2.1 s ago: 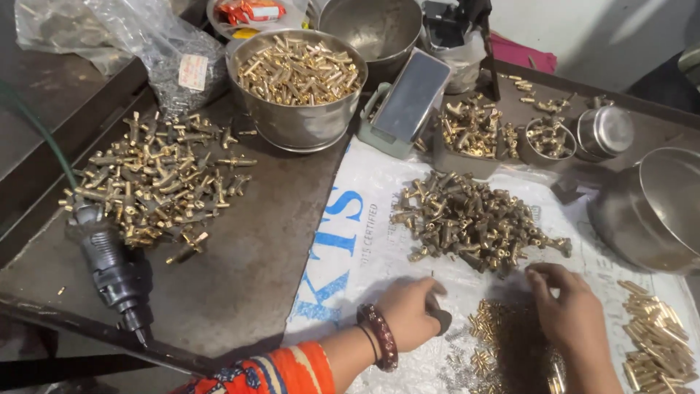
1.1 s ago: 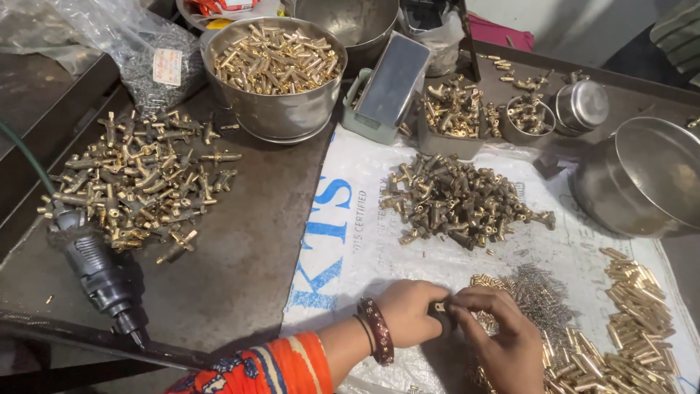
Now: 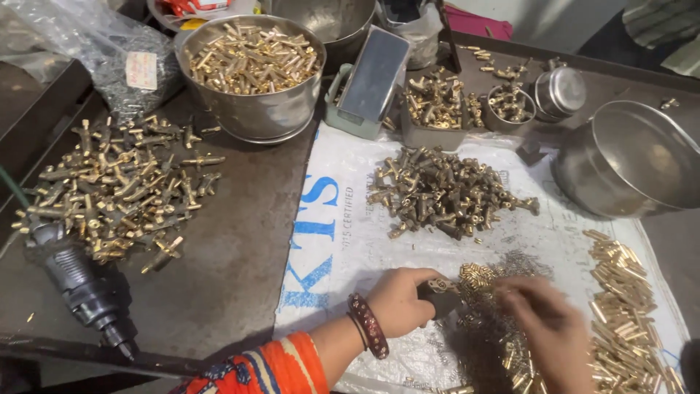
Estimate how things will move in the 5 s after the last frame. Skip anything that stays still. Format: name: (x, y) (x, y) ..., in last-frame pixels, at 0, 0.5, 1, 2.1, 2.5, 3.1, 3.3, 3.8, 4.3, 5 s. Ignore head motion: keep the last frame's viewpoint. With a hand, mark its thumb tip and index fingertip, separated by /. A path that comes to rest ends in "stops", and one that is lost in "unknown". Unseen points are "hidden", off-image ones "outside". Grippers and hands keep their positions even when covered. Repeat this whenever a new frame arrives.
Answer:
brass T-shaped fitting: (440, 286) (444, 302) (441, 306) (414, 299) (418, 314) hidden hidden hidden hidden hidden
brass T-shaped fitting: (527, 205) (527, 205) (527, 205) (527, 205) (527, 205) (527, 205) (518, 192) (529, 199) (450, 244) hidden
left hand: (431, 307)/(449, 290) (433, 317)/(444, 298) (440, 324)/(451, 321) (426, 261)/(433, 290) (426, 285)/(434, 301) (430, 270)/(438, 277) (437, 291)/(448, 289) (437, 300)/(450, 300) (419, 275)/(428, 266) (425, 266)/(421, 254)
right hand: (515, 295)/(509, 282) (474, 297)/(465, 283) (467, 306)/(456, 293) (456, 294)/(454, 284) (437, 308)/(444, 300) (501, 240)/(498, 235) (542, 184)/(542, 187) (538, 211)/(538, 192) (468, 251)/(471, 241) (470, 249)/(471, 234)

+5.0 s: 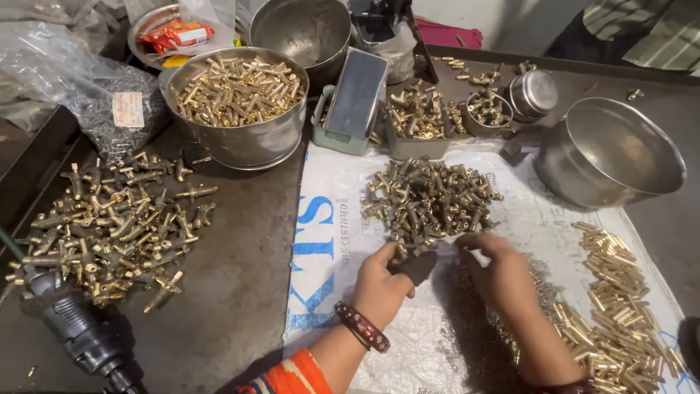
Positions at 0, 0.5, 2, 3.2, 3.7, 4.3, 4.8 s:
brass T-shaped fitting: hidden (429, 284) (442, 304) (441, 307) (450, 310) (427, 313) (417, 317)
left hand: (423, 272)/(418, 260) (428, 302)/(433, 283) (443, 326)/(455, 302) (440, 323)/(455, 304) (437, 329)/(453, 311) (445, 286)/(450, 307) (432, 277)/(437, 302)
right hand: (464, 250)/(464, 235) (464, 275)/(460, 262) (484, 308)/(483, 295) (481, 306)/(475, 293) (475, 307)/(471, 295) (478, 291)/(472, 278) (452, 277)/(454, 270)

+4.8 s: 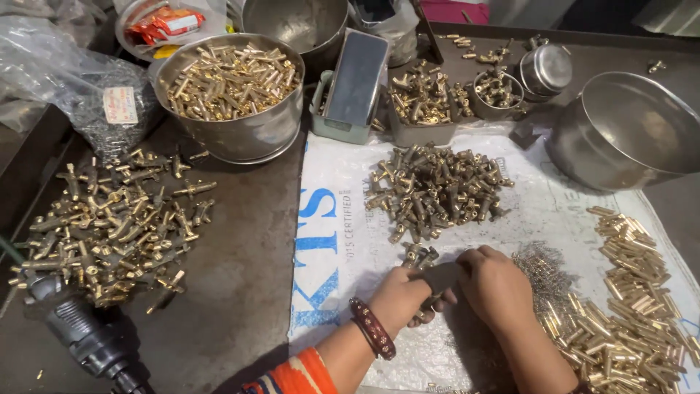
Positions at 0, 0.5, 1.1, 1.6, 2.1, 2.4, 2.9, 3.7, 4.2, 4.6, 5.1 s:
brass T-shaped fitting: hidden hidden hidden hidden hidden hidden (440, 301) (453, 280) (443, 290) (453, 305) (444, 307)
small brass tube: hidden hidden hidden hidden hidden hidden hidden hidden (618, 299) (465, 297) hidden
left hand: (439, 270)/(445, 296) (429, 271)/(442, 282) (425, 261)/(438, 274) (427, 273)/(444, 264) (460, 376)/(481, 364) outside/(487, 391) (449, 332)/(444, 316) (452, 301)/(452, 285) (442, 304)/(453, 295) (452, 322)/(460, 304) (451, 323)/(462, 320)
right hand: (460, 269)/(461, 261) (452, 304)/(453, 291) (449, 257)/(449, 246) (470, 275)/(464, 251) (450, 269)/(446, 253) (421, 276)/(424, 255) (463, 280)/(461, 266) (569, 272)/(572, 263) (590, 293)/(597, 285) (480, 298)/(472, 287) (482, 311)/(475, 298)

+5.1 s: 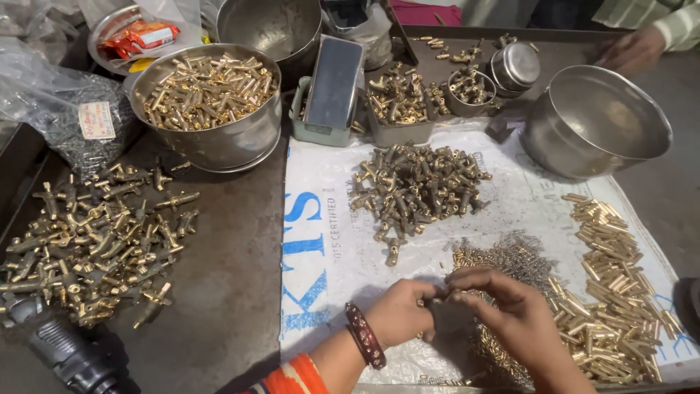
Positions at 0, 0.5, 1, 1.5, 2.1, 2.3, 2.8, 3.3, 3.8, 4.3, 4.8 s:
brass T-shaped fitting: (431, 299) (417, 299) (416, 298) (424, 312) hidden hidden hidden hidden hidden hidden hidden
brass T-shaped fitting: hidden hidden hidden hidden hidden hidden (390, 241) (447, 285) (455, 299) stops
left hand: (438, 315)/(449, 311) (428, 264)/(435, 283) (420, 260)/(432, 276) (434, 282)/(446, 293) (195, 206)/(181, 191) (210, 213)/(200, 196) (385, 256)/(377, 244) (458, 299)/(462, 288) (457, 316)/(478, 292) (465, 322)/(472, 299) (453, 322)/(474, 306)
right hand: (467, 301)/(460, 288) (458, 272)/(453, 259) (444, 291)/(443, 279) (451, 308)/(453, 297) (505, 315)/(504, 303) (515, 319)/(513, 308) (526, 281)/(528, 267) (459, 261)/(457, 247) (490, 296)/(493, 285) (559, 272)/(569, 263) (593, 265)/(600, 258)

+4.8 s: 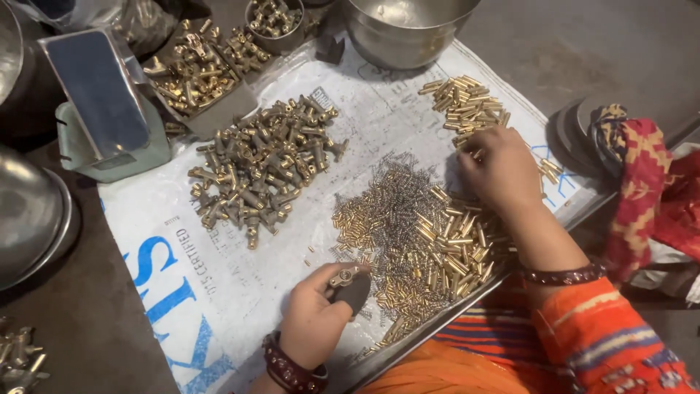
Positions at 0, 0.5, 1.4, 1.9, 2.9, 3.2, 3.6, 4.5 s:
brass T-shaped fitting: (343, 277) (360, 287) (336, 286) (322, 286) hidden hidden hidden hidden
brass T-shaped fitting: hidden hidden hidden hidden hidden hidden (308, 274) (333, 284)
left hand: (351, 300)/(366, 270) (363, 306)/(372, 273) (394, 349)/(392, 354) (312, 250)/(333, 281) (320, 271)/(343, 286) (319, 279)/(331, 257) (332, 276)/(331, 259) (347, 301)/(357, 279)
right hand: (463, 160)/(467, 149) (381, 270)/(370, 259) (313, 256)/(302, 245) (353, 257)/(348, 246) (341, 180)/(334, 156) (341, 191)/(343, 181) (340, 194)/(347, 190) (346, 280)/(347, 269)

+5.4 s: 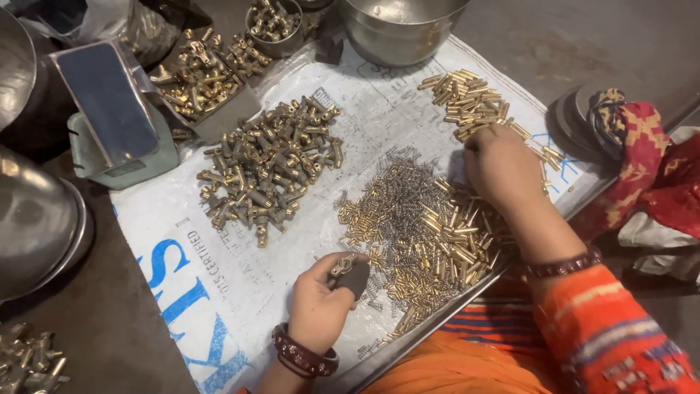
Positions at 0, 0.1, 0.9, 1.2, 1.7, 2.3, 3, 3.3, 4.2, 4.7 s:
brass T-shaped fitting: (342, 266) (338, 265) (358, 275) (356, 315) (293, 271) (319, 280) (338, 296) (328, 295) hidden hidden
brass T-shaped fitting: hidden hidden hidden hidden hidden hidden hidden (329, 142) (270, 239) (348, 261)
small brass tube: hidden (451, 179) (365, 262) hidden hidden hidden hidden hidden hidden hidden
left hand: (351, 289)/(363, 258) (348, 291)/(363, 257) (370, 287)/(371, 262) (375, 292)/(382, 277) (270, 239)/(303, 251) (302, 236)/(330, 260) (324, 260)/(340, 262) (319, 253)/(340, 266) (290, 250)/(288, 225) (358, 283)/(365, 254)
right hand: (468, 155)/(469, 149) (421, 183)/(416, 170) (381, 251)/(372, 233) (375, 269)/(373, 247) (349, 236)/(340, 228) (349, 247)/(342, 236) (347, 261)/(348, 249) (333, 148)/(330, 134) (340, 252)/(341, 247) (386, 253)/(376, 245)

